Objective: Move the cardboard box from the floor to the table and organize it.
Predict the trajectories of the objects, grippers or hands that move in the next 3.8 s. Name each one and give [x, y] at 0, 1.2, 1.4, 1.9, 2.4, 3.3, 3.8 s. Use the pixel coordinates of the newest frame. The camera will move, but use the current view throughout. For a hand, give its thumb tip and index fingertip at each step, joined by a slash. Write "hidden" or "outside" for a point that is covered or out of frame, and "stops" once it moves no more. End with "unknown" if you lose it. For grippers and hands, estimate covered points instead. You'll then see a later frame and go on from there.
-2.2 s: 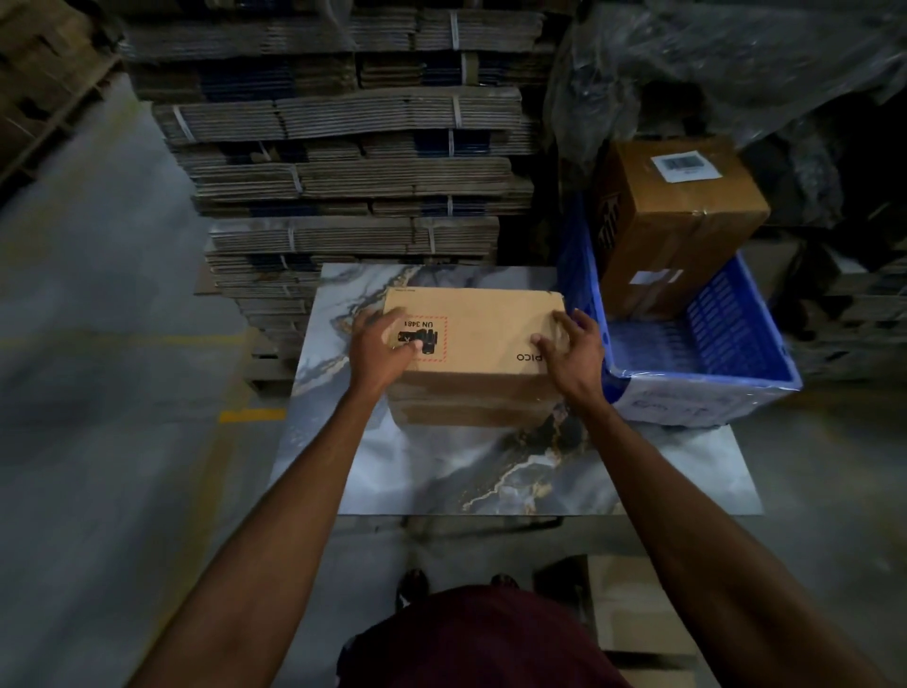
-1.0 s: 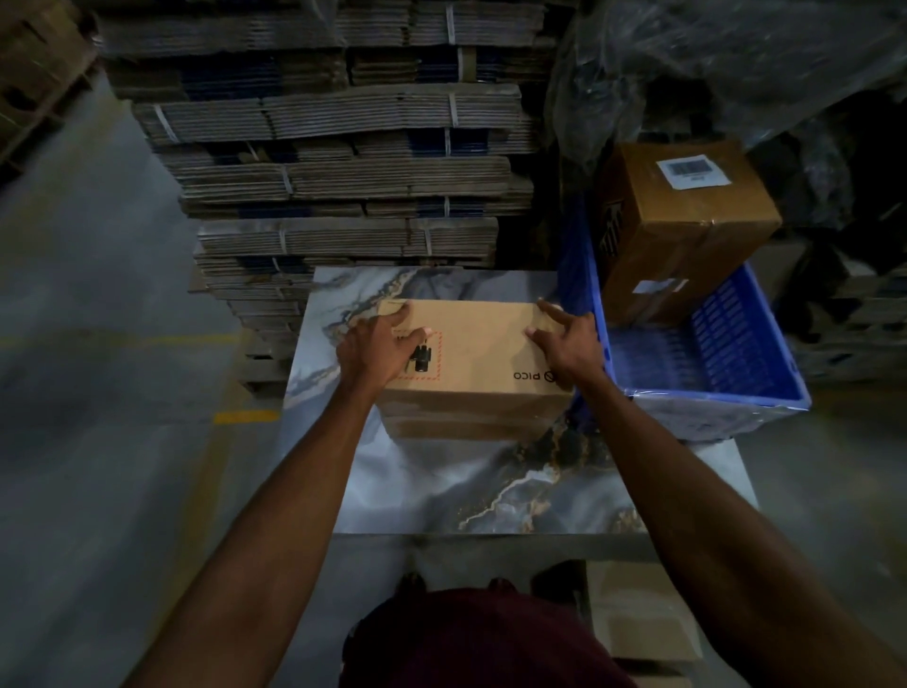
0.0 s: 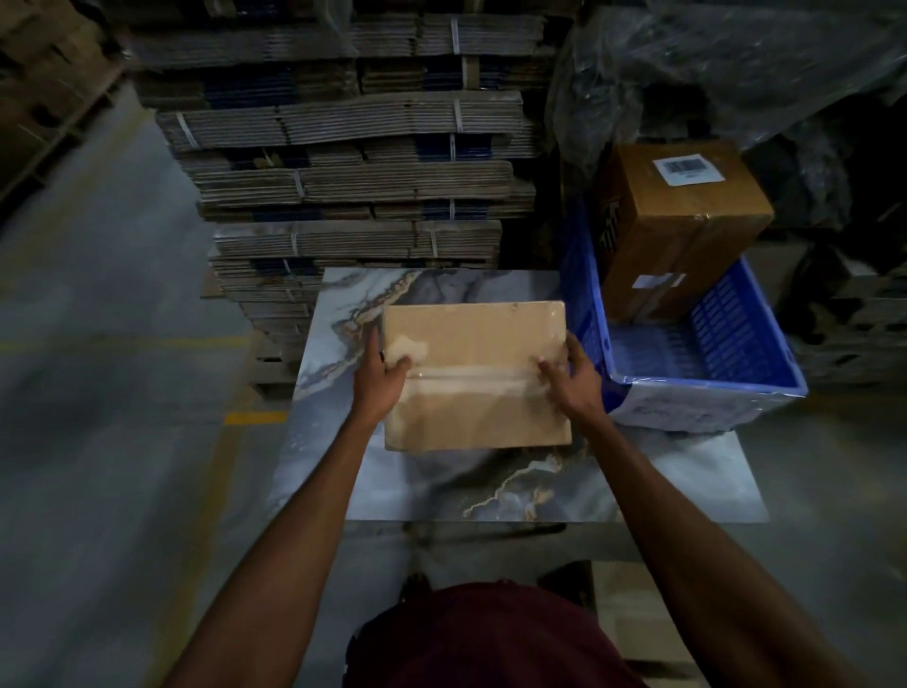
tan PICO cardboard box: [476, 374] [476, 391] [479, 390] [478, 389] [479, 388] [478, 395] [478, 397]
left hand: [410, 360]/[379, 328] [452, 380]/[451, 349] [459, 373]/[455, 339] [472, 367]/[468, 332] [469, 366]/[463, 331] [447, 400]/[449, 375] [463, 425]/[461, 393]
right hand: [536, 357]/[563, 338] [508, 378]/[513, 356] [505, 365]/[509, 344] [483, 358]/[485, 331] [491, 357]/[496, 331] [510, 394]/[510, 370] [495, 418]/[496, 395]

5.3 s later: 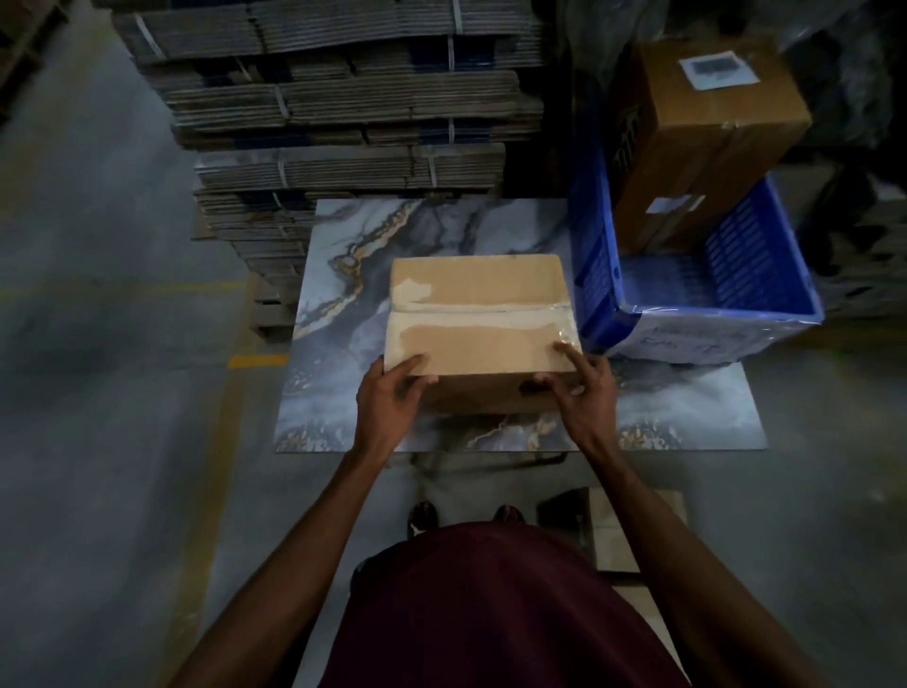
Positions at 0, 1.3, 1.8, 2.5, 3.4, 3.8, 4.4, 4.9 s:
left hand: [432, 372]/[424, 354] [465, 294]/[457, 257] [459, 300]/[454, 262] [444, 304]/[437, 269] [453, 315]/[442, 284] [461, 316]/[451, 287] [467, 338]/[468, 312] [463, 343]/[463, 319]
right hand: [540, 375]/[554, 346] [483, 288]/[491, 256] [505, 289]/[509, 258] [525, 295]/[534, 264] [511, 306]/[526, 278] [497, 314]/[509, 285] [481, 335]/[479, 309] [485, 339]/[482, 315]

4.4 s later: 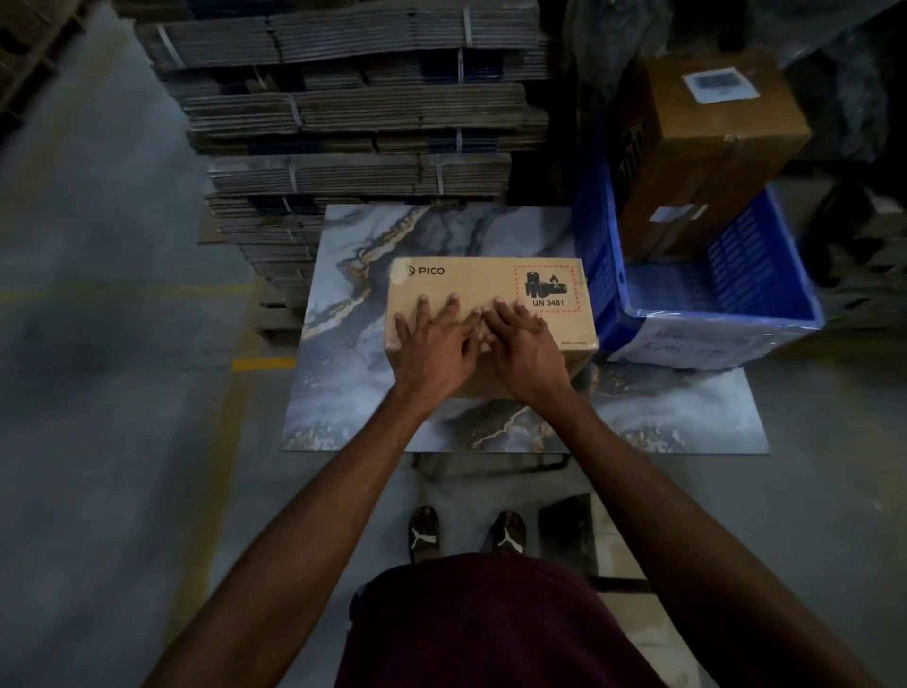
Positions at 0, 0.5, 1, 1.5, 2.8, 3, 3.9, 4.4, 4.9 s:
tan PICO cardboard box: [489, 325] [491, 324] [488, 323] [472, 281] [477, 286] stops
left hand: [477, 336]/[477, 311] [472, 341]/[472, 319] [444, 349]/[438, 329] [426, 307]/[417, 292] [429, 261]/[421, 226] [456, 245]/[455, 216] [453, 256]/[445, 219] [461, 272]/[448, 219] [466, 275]/[448, 217]
right hand: [490, 334]/[488, 309] [494, 338]/[491, 315] [529, 336]/[549, 306] [509, 274]/[542, 229] [519, 255]/[539, 229] [491, 246]/[501, 218] [519, 245]/[525, 220] [510, 275]/[523, 228] [496, 280]/[523, 222]

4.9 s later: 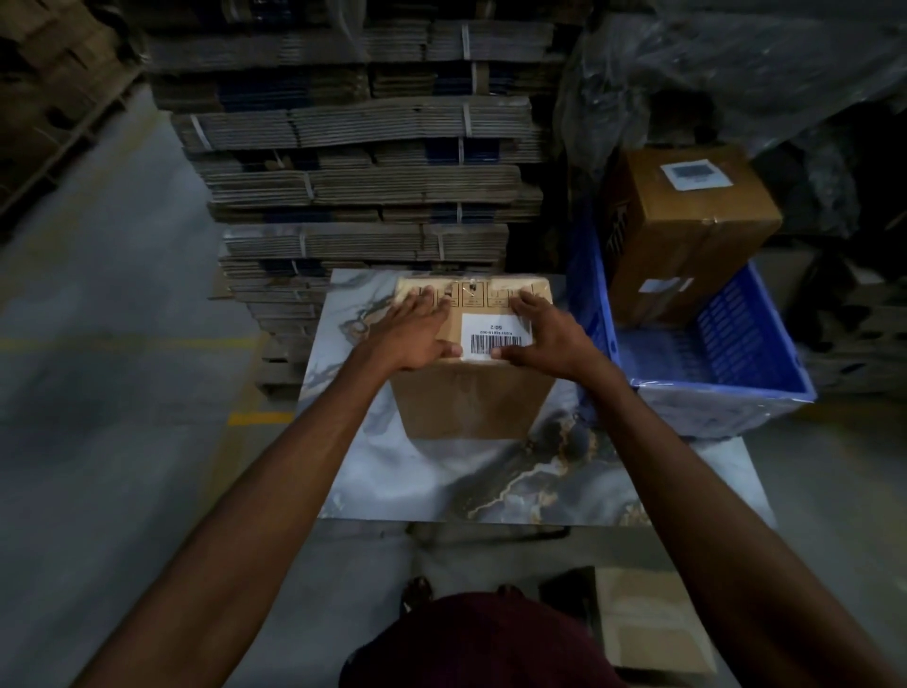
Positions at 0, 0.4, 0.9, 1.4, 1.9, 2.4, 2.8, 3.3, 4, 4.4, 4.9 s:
tan PICO cardboard box: [473, 355] [470, 357] [472, 354] [473, 356] [473, 357] [471, 358] [465, 355] [398, 344] [466, 349] [479, 366] [471, 334]
left hand: [461, 347]/[445, 291] [469, 351]/[451, 293] [459, 329]/[466, 288] [460, 328]/[463, 292] [463, 321]/[466, 288] [466, 329]/[466, 297] [478, 325]/[473, 296] [435, 303]/[409, 255] [424, 323]/[383, 272] [427, 359]/[386, 319] [441, 338]/[413, 320]
right hand: [489, 352]/[516, 297] [474, 343]/[499, 297] [476, 317]/[481, 288] [475, 325]/[502, 289] [475, 321]/[504, 286] [475, 325]/[504, 290] [494, 311]/[523, 285] [472, 313]/[467, 298] [528, 352]/[546, 334] [536, 357]/[565, 340] [515, 287]/[533, 261]

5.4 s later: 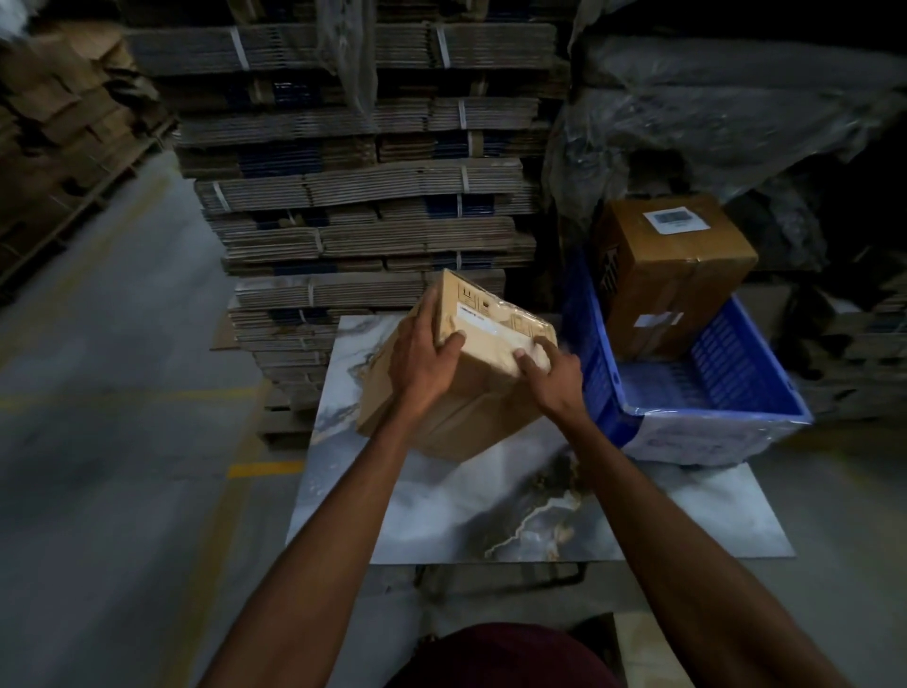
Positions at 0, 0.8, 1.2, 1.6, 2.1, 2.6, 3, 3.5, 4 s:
tan PICO cardboard box: [456, 367] [501, 385] stops
left hand: [460, 331]/[429, 286] [489, 343]/[488, 320] [497, 344]/[490, 321] [491, 349]/[483, 319] [483, 368]/[471, 325] [488, 376]/[472, 324] [493, 378]/[475, 327] [508, 381]/[479, 328] [508, 376]/[491, 333]
right hand: [518, 348]/[531, 339] [510, 341]/[513, 318] [510, 339]/[513, 323] [529, 342]/[532, 318] [543, 362]/[548, 327] [534, 373]/[548, 325] [530, 378]/[546, 327] [509, 377]/[528, 327] [501, 372]/[513, 331]

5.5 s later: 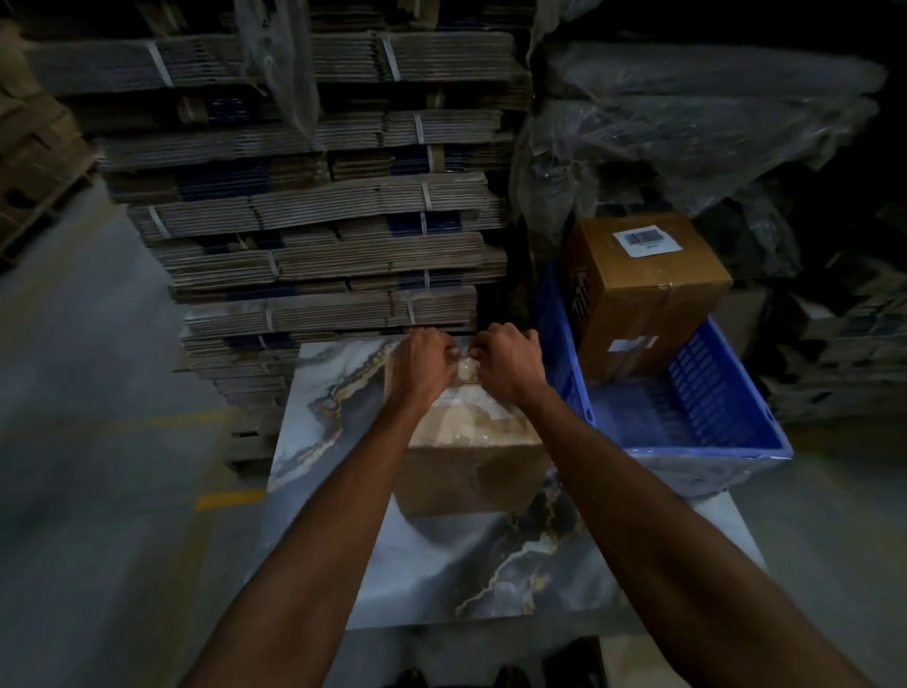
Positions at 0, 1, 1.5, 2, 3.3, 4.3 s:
tan PICO cardboard box: [469, 430] [467, 443] [467, 445] [467, 443] [468, 450] [462, 452]
left hand: [451, 355]/[453, 358] [468, 423]/[455, 386] [459, 430]/[448, 387] [461, 422]/[440, 374] [445, 452]/[403, 381] [436, 506]/[384, 416]
right hand: [481, 352]/[473, 352] [474, 417]/[477, 386] [491, 426]/[497, 384] [493, 415]/[510, 371] [494, 445]/[530, 376] [490, 500]/[549, 415]

